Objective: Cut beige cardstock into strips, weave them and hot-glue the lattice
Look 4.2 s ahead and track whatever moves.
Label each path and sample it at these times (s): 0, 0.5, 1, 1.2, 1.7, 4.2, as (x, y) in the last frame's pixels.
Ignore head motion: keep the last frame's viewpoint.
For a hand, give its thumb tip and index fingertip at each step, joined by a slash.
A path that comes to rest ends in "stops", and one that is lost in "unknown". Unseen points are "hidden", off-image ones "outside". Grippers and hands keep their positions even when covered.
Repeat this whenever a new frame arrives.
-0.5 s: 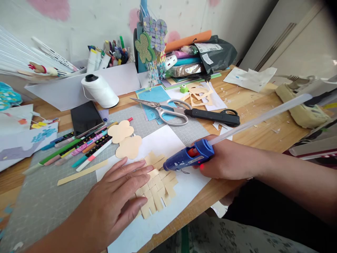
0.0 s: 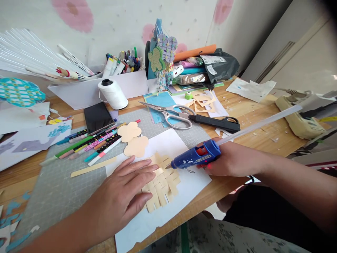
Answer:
blue hot glue gun: (198, 155) (197, 156) (195, 160) stops
right hand: (210, 172)/(199, 169) (209, 172)/(197, 169) (204, 174)/(199, 172) (202, 173)/(199, 172) (210, 174)/(209, 171) (206, 173)/(208, 168)

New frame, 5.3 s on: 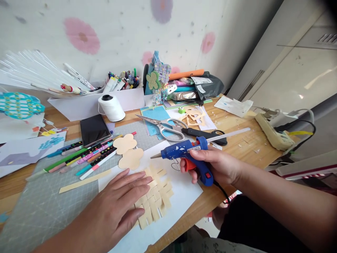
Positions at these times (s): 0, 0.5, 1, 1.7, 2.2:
blue hot glue gun: (189, 153) (189, 162) (185, 170) (184, 176) (196, 167)
right hand: (190, 152)/(185, 166) (184, 175)/(190, 177) (181, 184)/(172, 177) (179, 191)/(182, 186) (190, 185)/(185, 175)

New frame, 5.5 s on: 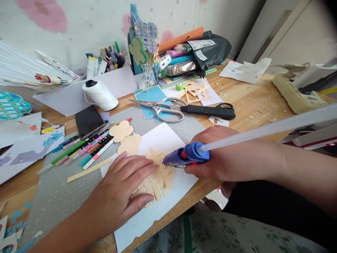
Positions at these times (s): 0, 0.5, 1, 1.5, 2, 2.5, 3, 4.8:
blue hot glue gun: hidden hidden (217, 120) (187, 138) (160, 153) (211, 111) (197, 137) (183, 145)
left hand: (151, 194)/(157, 169) (160, 194)/(161, 169) (148, 178)/(150, 169) (133, 171)/(141, 156) (197, 215)/(193, 181) (141, 161)/(147, 162) (157, 181)/(151, 156) (153, 173)/(152, 158)

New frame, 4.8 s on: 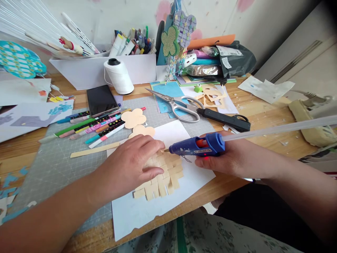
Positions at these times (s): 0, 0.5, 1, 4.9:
blue hot glue gun: (200, 146) (197, 144) (197, 143) (211, 162)
left hand: (160, 167)/(162, 152) (158, 154)/(158, 155) (158, 153)/(158, 155) (165, 174)/(177, 165)
right hand: (195, 160)/(192, 160) (196, 156)/(190, 157) (198, 154)/(187, 152) (219, 183)/(214, 179)

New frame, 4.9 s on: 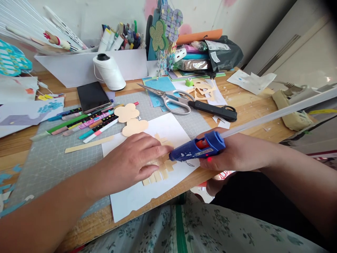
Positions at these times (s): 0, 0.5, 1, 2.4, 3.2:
blue hot glue gun: (200, 148) (198, 150) (198, 150) (198, 152) (228, 132)
left hand: (159, 162)/(170, 153) (158, 162)/(160, 159) (158, 163)/(161, 159) (158, 163)/(159, 159) (156, 166)/(166, 164)
right hand: (206, 164)/(203, 162) (205, 165)/(206, 166) (207, 164)/(215, 166) (210, 165)/(215, 170) (230, 149)/(223, 147)

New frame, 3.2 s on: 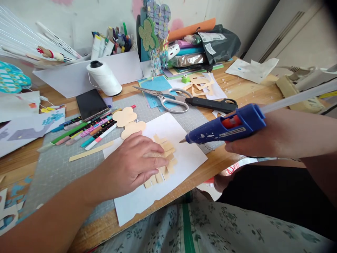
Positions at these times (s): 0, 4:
blue hot glue gun: (227, 127) (240, 135)
left hand: (156, 168)/(166, 165) (150, 162)/(168, 173)
right hand: (231, 145)/(224, 143) (236, 160)/(247, 162)

